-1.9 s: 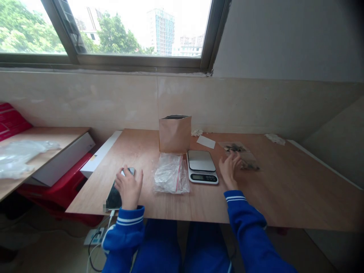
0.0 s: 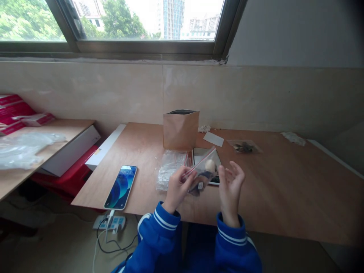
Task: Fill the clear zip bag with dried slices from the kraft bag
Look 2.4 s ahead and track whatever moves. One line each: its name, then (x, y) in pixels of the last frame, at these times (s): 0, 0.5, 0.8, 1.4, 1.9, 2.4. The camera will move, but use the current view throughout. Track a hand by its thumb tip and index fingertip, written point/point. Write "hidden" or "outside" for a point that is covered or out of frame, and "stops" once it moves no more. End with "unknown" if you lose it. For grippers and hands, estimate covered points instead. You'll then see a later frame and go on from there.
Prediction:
small clear zip bag with dried slices: (202, 171) (184, 167) (184, 168) (197, 154) (178, 163) (178, 165)
left hand: (196, 173)/(195, 179) (191, 173)/(194, 177) (192, 171)/(191, 178) (165, 156)/(177, 164) (170, 154)/(178, 155) (172, 154)/(176, 149)
right hand: (221, 168)/(228, 163) (194, 173)/(186, 164) (193, 173)/(185, 167) (217, 148)/(204, 150) (187, 153)/(185, 152) (173, 170)/(171, 159)

